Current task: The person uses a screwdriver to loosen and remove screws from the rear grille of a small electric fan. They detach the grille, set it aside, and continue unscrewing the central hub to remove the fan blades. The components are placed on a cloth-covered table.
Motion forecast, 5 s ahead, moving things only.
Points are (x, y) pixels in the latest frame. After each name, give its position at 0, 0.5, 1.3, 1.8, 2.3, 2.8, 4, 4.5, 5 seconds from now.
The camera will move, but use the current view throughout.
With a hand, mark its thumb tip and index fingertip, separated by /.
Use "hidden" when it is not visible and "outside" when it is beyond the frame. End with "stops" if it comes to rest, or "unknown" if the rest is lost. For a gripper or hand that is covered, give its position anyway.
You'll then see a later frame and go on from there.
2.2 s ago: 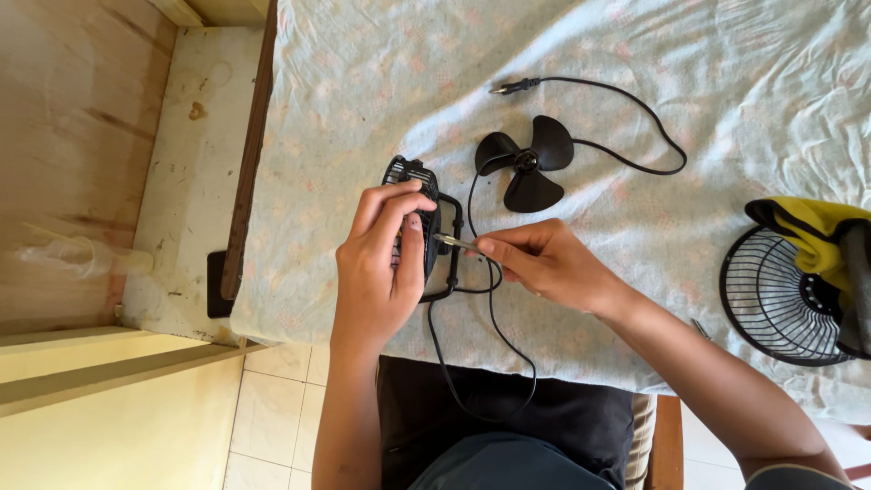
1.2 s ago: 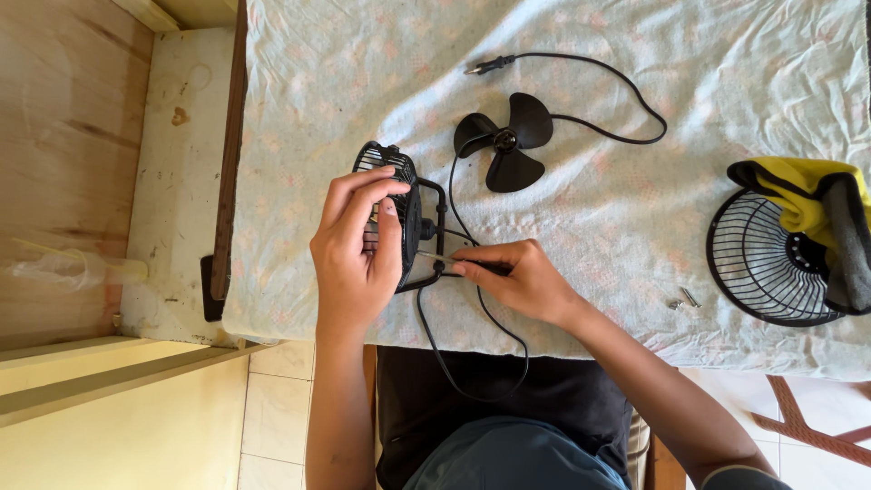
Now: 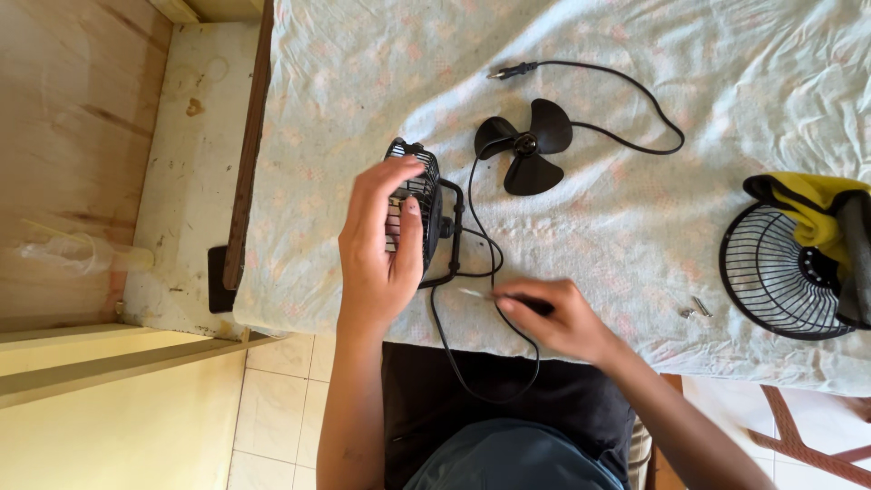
black-handled screwdriver: (512, 299) (602, 330) (601, 301) (599, 285) (605, 271) (603, 264) (614, 258) stops
black fan rear grille with stand and cord: (416, 212) (417, 224) (420, 216) (432, 207) (433, 190) (432, 185) stops
small metal fan motor: (395, 218) (395, 224) (408, 211) (395, 213) (391, 222) (406, 242) (426, 232) (445, 239) (460, 245)
left hand: (408, 197)/(417, 168) (401, 229)/(392, 183) (402, 179)/(407, 160) (401, 168)/(396, 152) (392, 160)/(378, 157) (407, 174)/(371, 183) (378, 187)/(390, 172) stops
right hand: (504, 303)/(495, 292) (604, 341)/(590, 316) (587, 313)/(592, 281) (588, 292)/(598, 270) (593, 278)/(603, 258) (597, 268)/(603, 249) (413, 258)/(440, 213) (428, 266)/(453, 218) (440, 269)/(478, 224)

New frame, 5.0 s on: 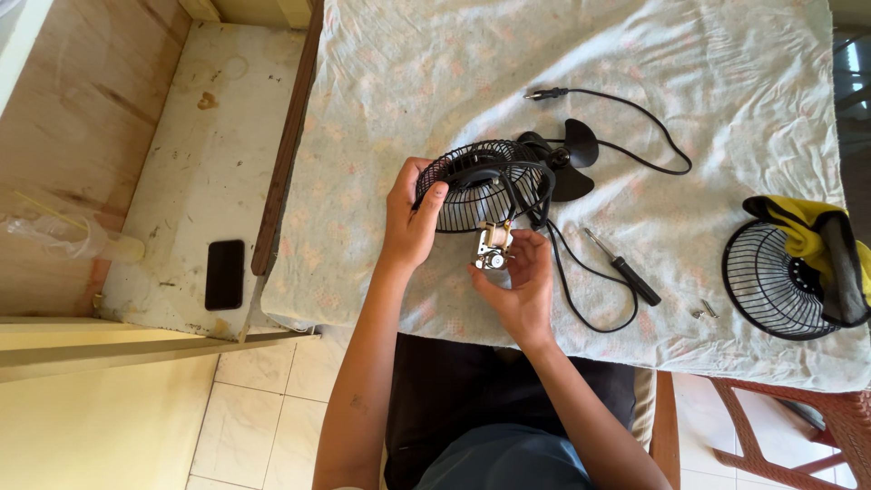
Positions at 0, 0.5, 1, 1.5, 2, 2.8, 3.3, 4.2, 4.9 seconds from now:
black fan rear grille with stand and cord: (480, 185) (481, 187) (485, 185) (488, 184) (493, 173) (485, 175) stops
small metal fan motor: (494, 248) (495, 242) (508, 229) (519, 213) (528, 205) (512, 207) (520, 205) (499, 203) (483, 207)
left hand: (442, 182)/(440, 178) (441, 184)/(439, 180) (452, 184)/(446, 179) (457, 184)/(450, 175) (463, 173)/(447, 154) (435, 166)/(439, 141) (505, 237)/(500, 208) (503, 221)/(476, 188) (496, 222)/(464, 189)
right hand: (474, 270)/(511, 230) (484, 265)/(504, 222) (500, 246)/(521, 214) (538, 221)/(544, 194) (537, 211)/(548, 184) (510, 216)/(531, 193) (514, 214)/(531, 194) (567, 213)/(524, 195) (545, 210)/(557, 173)

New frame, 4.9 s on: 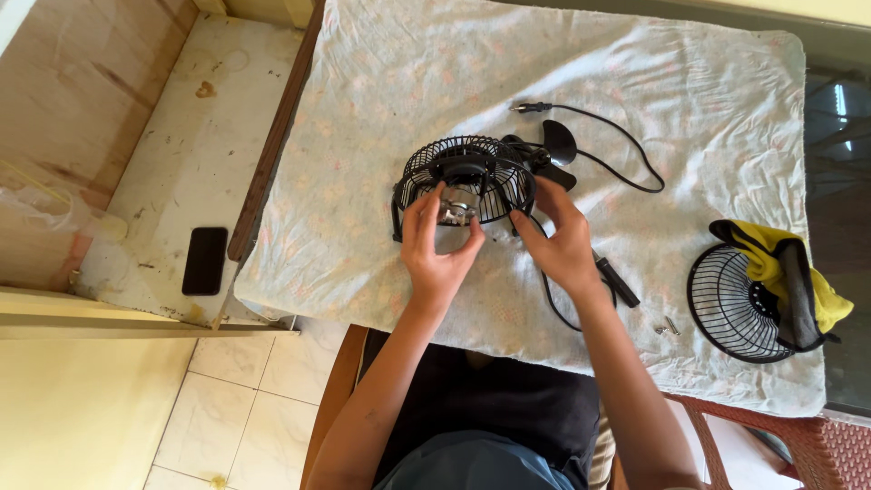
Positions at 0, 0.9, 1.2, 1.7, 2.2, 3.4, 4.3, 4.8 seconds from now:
black fan rear grille with stand and cord: (465, 181) (428, 161) (426, 158) (418, 166) (412, 172) stops
small metal fan motor: (457, 206) (418, 182) (415, 179) (409, 184) (405, 189) stops
left hand: (470, 221)/(440, 187) (431, 198)/(395, 160) (425, 200)/(390, 163) (418, 201)/(389, 167) (407, 207)/(385, 173) (414, 219)/(388, 183) stops
right hand: (518, 214)/(532, 179) (465, 226)/(478, 195) (462, 246)/(475, 198) (450, 260)/(460, 186) (436, 282)/(445, 190) (437, 284)/(445, 197) stops

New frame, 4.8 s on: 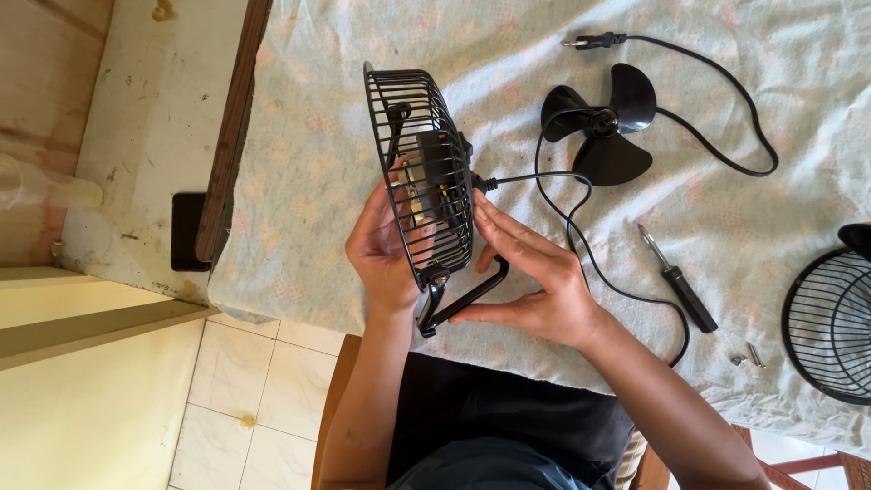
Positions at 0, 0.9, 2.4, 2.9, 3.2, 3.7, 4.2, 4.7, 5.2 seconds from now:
black fan rear grille with stand and cord: (425, 176) (426, 170) (422, 164) (416, 145) (415, 139) (413, 138) (413, 137) (418, 133) (420, 128)
small metal fan motor: (419, 195) (419, 193) (418, 194) (412, 176) (412, 171) (410, 171) (412, 171) (416, 165) (416, 161)
left hand: (429, 226)/(394, 168) (428, 228)/(394, 172) (424, 226)/(391, 171) (413, 207)/(384, 162) (411, 198)/(386, 153) (414, 197)/(387, 152) stops
right hand: (462, 321)/(477, 214) (457, 320)/(477, 212) (454, 317)/(469, 210) (444, 309)/(464, 193) (445, 304)/(463, 186) (443, 303)/(460, 185) (446, 303)/(461, 185) (449, 301)/(463, 184) (450, 297)/(464, 179)

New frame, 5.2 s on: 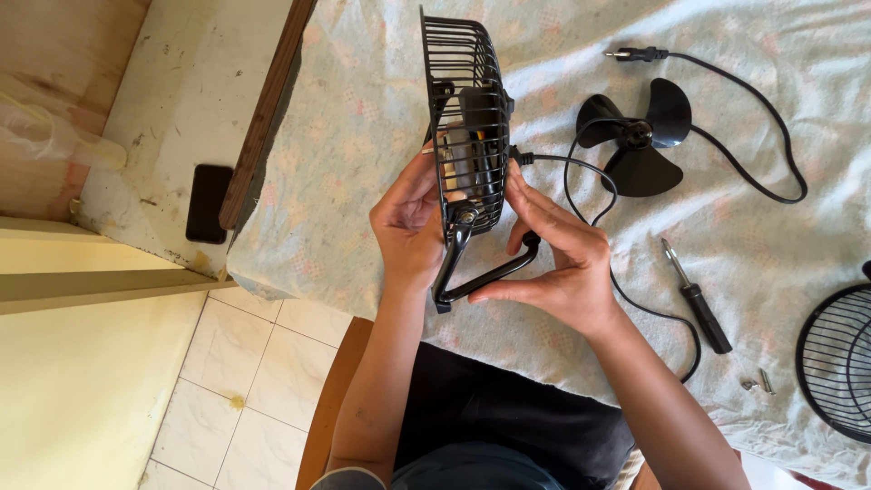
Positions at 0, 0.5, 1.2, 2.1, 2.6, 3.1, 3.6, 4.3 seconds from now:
black fan rear grille with stand and cord: (470, 129) (468, 133) (467, 143) (511, 144) (552, 146) (572, 146) (575, 147) (564, 153)
small metal fan motor: (459, 162) (457, 166) (454, 170) (502, 158) (548, 160) (566, 166) (566, 173) (555, 175)
left hand: (455, 198)/(433, 144) (453, 197)/(431, 141) (458, 207)/(431, 144) (509, 195)/(477, 140) (549, 192)/(522, 140) (571, 194)/(544, 151) (578, 202)/(549, 154) (528, 210)/(530, 167)
right hand: (478, 299)/(510, 183) (480, 300)/(509, 185) (481, 305)/(505, 193) (535, 297)/(592, 160) (579, 223)/(598, 165) (609, 218)/(611, 171) (621, 206)/(609, 169) (628, 201)/(613, 162)

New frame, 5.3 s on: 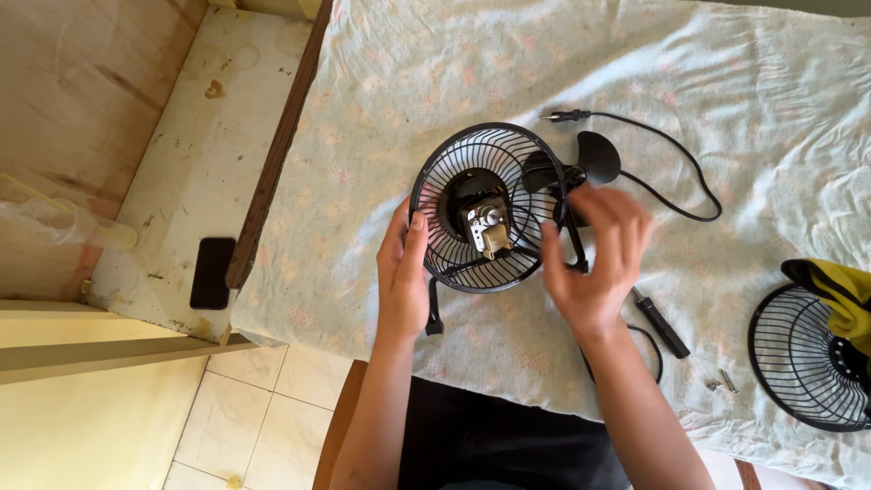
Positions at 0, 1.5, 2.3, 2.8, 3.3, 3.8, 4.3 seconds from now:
black fan rear grille with stand and cord: (487, 207) (501, 224) (519, 200) (544, 184) (566, 178) stops
small metal fan motor: (489, 227) (498, 239) (523, 215) (553, 200) (572, 200) stops
left hand: (419, 218)/(432, 187) (467, 241)/(431, 214) (492, 251)/(461, 186) (520, 254)/(506, 193) (543, 260)/(519, 194) (551, 261)/(524, 196) (549, 263)/(526, 199)
right hand: (550, 216)/(578, 192) (494, 265)/(520, 220) (525, 242)/(545, 201) (567, 229)/(573, 193) (579, 225)/(583, 198) (620, 208)/(598, 189) (593, 221)/(588, 200)

